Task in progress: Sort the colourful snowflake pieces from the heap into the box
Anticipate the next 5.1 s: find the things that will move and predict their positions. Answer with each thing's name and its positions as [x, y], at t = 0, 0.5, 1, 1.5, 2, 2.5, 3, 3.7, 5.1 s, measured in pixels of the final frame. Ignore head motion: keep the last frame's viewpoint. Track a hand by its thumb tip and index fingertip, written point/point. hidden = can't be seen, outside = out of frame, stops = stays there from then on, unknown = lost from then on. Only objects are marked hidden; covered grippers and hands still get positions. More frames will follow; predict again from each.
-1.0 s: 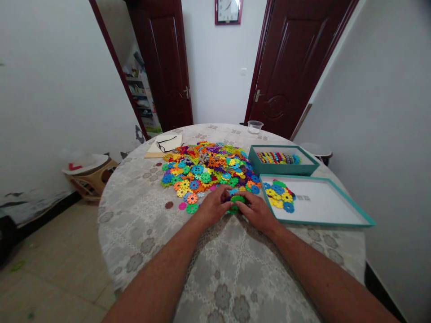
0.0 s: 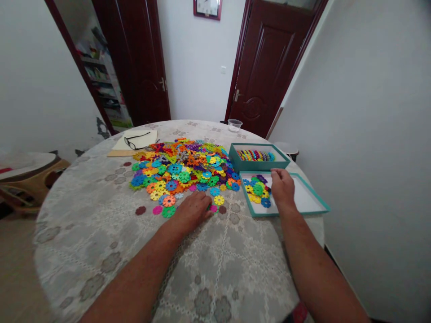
left hand: [211, 212]/[210, 209] [211, 212]/[210, 208] [210, 214]/[211, 208] [212, 213]/[211, 207] [213, 214]/[211, 207] [213, 213]/[211, 206] [214, 213]/[211, 207] [214, 213]/[212, 209] [153, 226]/[146, 215]
right hand: [274, 172]/[270, 171] [218, 209]/[217, 202] [225, 207]/[226, 206] [224, 206]/[224, 204] [223, 202]/[222, 201] [222, 203]/[218, 197] [221, 205]/[218, 199] [219, 211]/[219, 208] [205, 222]/[199, 212]

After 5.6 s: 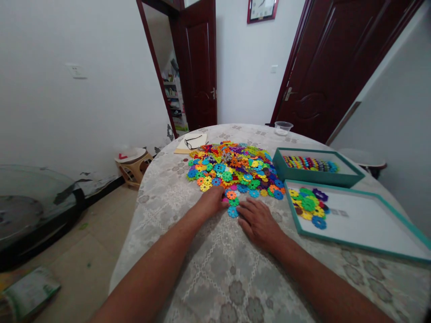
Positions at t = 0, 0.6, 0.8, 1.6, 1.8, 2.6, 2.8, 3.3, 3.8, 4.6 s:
small pink disc: [225, 202] hidden hidden hidden hidden hidden hidden [241, 201] [261, 196] [298, 186]
green snowflake piece: [234, 202] [234, 202] [234, 202] [238, 201] [237, 202] [236, 202] [238, 204] [243, 199] [239, 203] [298, 188]
light blue snowflake piece: [232, 212] [232, 212] [232, 212] [232, 212] [232, 212] hidden hidden hidden [234, 205] [295, 186]
left hand: [227, 204]/[225, 199] [233, 201]/[236, 196] [235, 206]/[237, 200] [235, 213]/[246, 198] [236, 211]/[244, 197] [234, 208]/[235, 206] [234, 210]/[236, 206] [234, 207]/[234, 207] [236, 207]/[235, 204] [233, 203]/[233, 206]
right hand: [241, 221]/[235, 210] [240, 218]/[238, 208] [246, 211]/[245, 205] [245, 207]/[245, 203] [245, 206]/[244, 204] [243, 210]/[242, 205] [241, 212]/[242, 205] [249, 204]/[247, 200] [243, 209]/[240, 202] [299, 189]/[297, 185]

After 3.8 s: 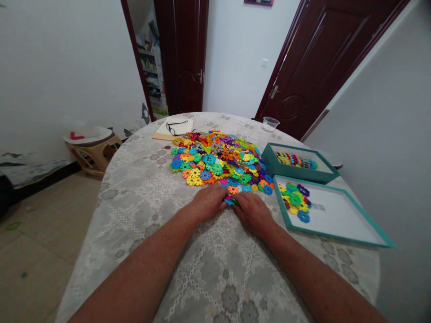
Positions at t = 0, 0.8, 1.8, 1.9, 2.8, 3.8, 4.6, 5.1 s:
small pink disc: [253, 192] [289, 183] hidden hidden [281, 184] stops
green snowflake piece: [233, 200] [295, 186] hidden hidden hidden hidden hidden hidden
light blue snowflake piece: [229, 203] [294, 183] hidden hidden hidden hidden hidden hidden
round orange snowflake piece: hidden hidden hidden hidden hidden hidden [259, 193] [247, 209]
left hand: [227, 203]/[226, 200] [224, 200]/[223, 203] [206, 170]/[210, 165] [197, 167]/[200, 161] [224, 195]/[220, 185] [228, 200]/[229, 198] [218, 184]/[218, 184] [238, 211]/[235, 214]
right hand: [234, 205]/[231, 198] [291, 186]/[289, 182] [297, 185]/[292, 179] [287, 188]/[282, 181] [246, 203]/[242, 195] [247, 201]/[244, 189] [257, 193]/[254, 192] [245, 209]/[243, 210]

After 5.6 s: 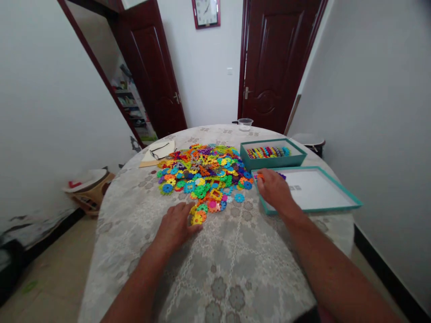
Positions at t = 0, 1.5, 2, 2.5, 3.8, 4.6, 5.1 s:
round orange snowflake piece: [260, 177] [267, 201] [267, 201] [267, 201] [267, 201] hidden hidden
bunch of yellow, orange and green pieces: [197, 216] [199, 208] [192, 206] [204, 205] [210, 211] [264, 187] [266, 190]
left hand: [198, 226]/[195, 204] [199, 211]/[201, 209] [201, 207]/[200, 205] [212, 206]/[209, 204] [208, 199]/[215, 194] [199, 212]/[198, 206] [199, 212]/[197, 204]
right hand: [260, 178]/[257, 176] [228, 207]/[223, 208] [221, 216]/[217, 210] [214, 216]/[214, 216] [216, 216]/[207, 215] [266, 183]/[267, 183] [238, 194]/[235, 191]

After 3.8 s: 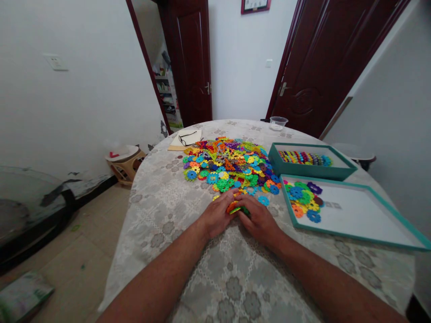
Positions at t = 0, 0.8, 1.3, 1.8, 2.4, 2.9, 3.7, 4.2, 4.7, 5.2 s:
bunch of yellow, orange and green pieces: [235, 206] [297, 195] [298, 198] [300, 201] stops
orange square-frame piece: hidden [240, 194] [240, 194] [242, 203] [256, 194] [250, 206] [251, 202] [246, 197] [245, 200] [244, 206]
left hand: [235, 194]/[242, 190] [220, 204]/[219, 197] [219, 204]/[219, 195] [219, 204]/[219, 197] [219, 204]/[218, 200] [226, 208]/[229, 200] [247, 207]/[243, 204] [239, 197]/[242, 199] [239, 199]/[242, 199] [242, 205]/[245, 202]
right hand: [240, 213]/[231, 209] [299, 191]/[299, 191] [266, 196]/[263, 191] [242, 208]/[242, 200] [254, 196]/[258, 197] [257, 192]/[260, 196] [258, 194]/[261, 197] [256, 194]/[256, 198] [251, 196]/[250, 202] [247, 199]/[244, 210]

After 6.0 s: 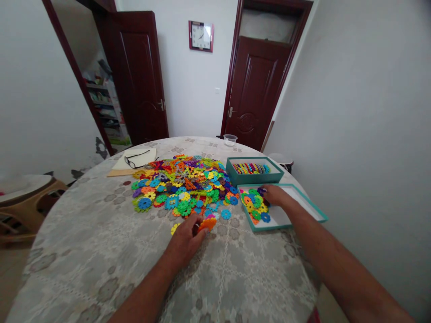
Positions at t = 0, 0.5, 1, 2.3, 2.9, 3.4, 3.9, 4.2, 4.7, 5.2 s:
orange square-frame piece: [207, 224] [207, 224] [208, 225] [221, 215] [252, 166] hidden hidden hidden hidden hidden
handful of mixed colourful pieces: hidden hidden hidden hidden hidden [196, 204] [196, 204] [192, 207] [198, 225] [204, 229]
left hand: [207, 229]/[206, 226] [207, 230]/[207, 226] [207, 229]/[208, 225] [207, 232]/[212, 217] [195, 233]/[201, 220] [182, 227]/[187, 220] [181, 235]/[187, 216] [182, 233]/[187, 215] [186, 238]/[187, 230] [188, 237]/[194, 225]
right hand: [265, 192]/[260, 189] [267, 190]/[264, 186] [260, 193]/[260, 186] [224, 218]/[219, 214] [252, 168]/[254, 167] [251, 167]/[249, 168] [211, 205]/[208, 187] [199, 207]/[200, 186] [208, 222]/[203, 214] [214, 205]/[210, 198]

